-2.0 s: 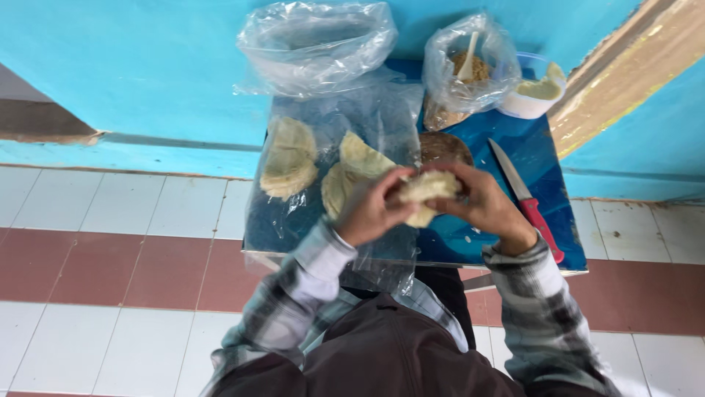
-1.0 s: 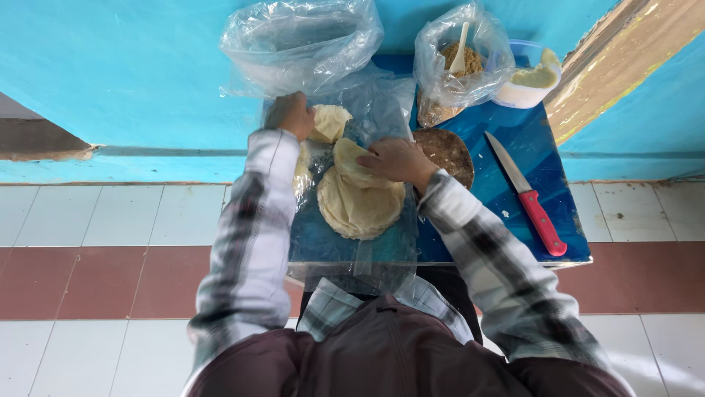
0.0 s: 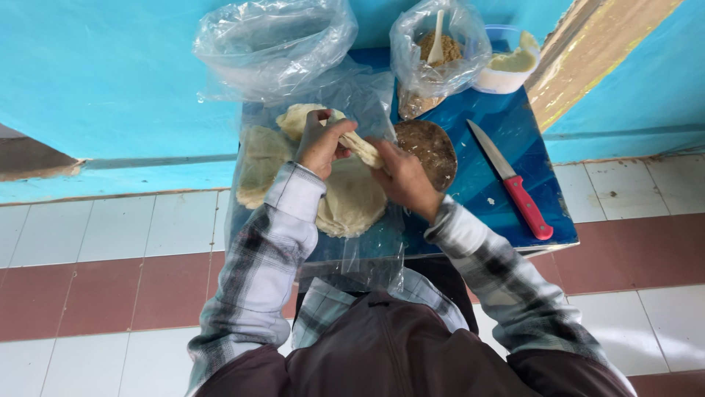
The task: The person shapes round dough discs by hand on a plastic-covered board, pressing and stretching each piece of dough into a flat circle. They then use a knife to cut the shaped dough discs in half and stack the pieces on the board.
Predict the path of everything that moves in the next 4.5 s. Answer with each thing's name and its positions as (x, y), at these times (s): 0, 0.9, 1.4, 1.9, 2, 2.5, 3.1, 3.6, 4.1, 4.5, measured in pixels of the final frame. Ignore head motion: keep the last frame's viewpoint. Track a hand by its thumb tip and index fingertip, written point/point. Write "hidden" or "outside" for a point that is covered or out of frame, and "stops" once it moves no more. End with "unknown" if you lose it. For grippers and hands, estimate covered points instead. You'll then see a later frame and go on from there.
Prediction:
red-handled knife: (511, 180) (504, 176) (489, 182) (457, 187) (457, 189) (456, 191) (456, 194) (454, 193) (456, 201) (466, 211)
half-moon stack of dough sheets: (359, 148) (425, 163) (424, 164) (425, 160) (425, 162) (431, 162) stops
left hand: (352, 123)/(335, 112) (406, 176)/(394, 148) (392, 165)/(390, 151) (409, 193)/(418, 182) (403, 179)/(410, 170) (415, 184)/(441, 164) (420, 186)/(442, 164) stops
right hand: (372, 170)/(367, 137) (496, 198)/(511, 172) (490, 197)/(495, 192) (457, 205)/(473, 207) (455, 206)/(471, 208) (450, 206)/(469, 211) (458, 210)/(477, 213) (457, 210)/(477, 210) (461, 217)/(478, 217) (470, 228)/(487, 225)

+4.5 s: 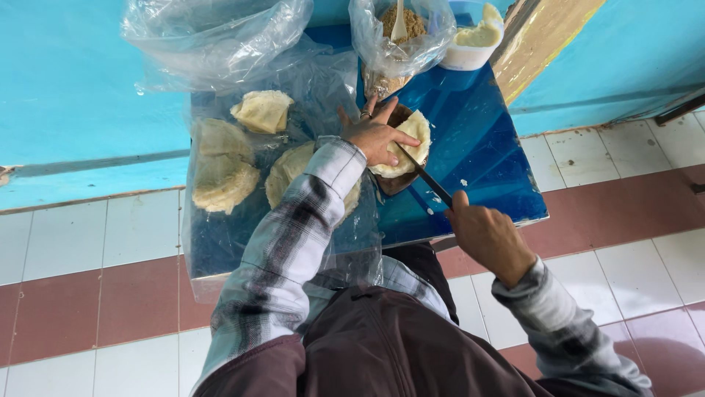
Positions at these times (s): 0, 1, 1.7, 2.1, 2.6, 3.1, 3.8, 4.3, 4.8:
red-handled knife: (445, 197) (457, 211) (483, 156) stops
half-moon stack of dough sheets: (405, 146) (404, 146) (398, 146) (392, 145) (369, 125) (354, 139) (289, 99) (295, 95) (313, 113)
left hand: (396, 169)/(417, 145) (393, 170)/(416, 145) (389, 161)/(371, 136) (381, 152)/(365, 134) (331, 122)/(337, 120) (345, 138)/(343, 124) (284, 95)/(277, 82) (293, 107)/(282, 90) (314, 129)/(303, 97)
right hand: (446, 209)/(462, 205) (460, 227)/(477, 228) (422, 125)/(432, 115) (403, 128)/(420, 115) (402, 115)/(404, 104) (371, 125)/(376, 110) (418, 117)/(423, 107) (324, 91)/(322, 54) (317, 124)/(312, 95)

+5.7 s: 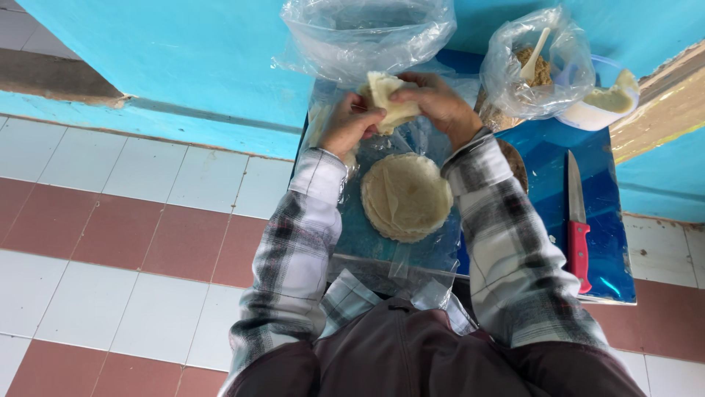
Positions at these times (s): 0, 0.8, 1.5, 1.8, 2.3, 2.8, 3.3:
stack of round dough discs: (407, 197) (407, 197) (411, 199) (403, 199) (504, 158) (491, 162) (491, 162)
bunch of quarter-cut dough pieces: (386, 117) (392, 120) (467, 140) (552, 209) (618, 276) (507, 323) (399, 309)
half-moon stack of dough sheets: (389, 97) (388, 115) hidden hidden hidden hidden hidden
left hand: (382, 112)/(371, 107) (388, 137)/(379, 91) (400, 195)/(374, 163) (391, 184)/(378, 156) (477, 140)/(473, 120) (374, 288)/(389, 247) (420, 213)/(420, 213)
right hand: (393, 97)/(385, 82) (389, 135)/(385, 118) (462, 149)/(450, 105) (537, 221)/(534, 163) (609, 295)/(611, 241) (520, 332)/(479, 273) (396, 305)/(389, 252)

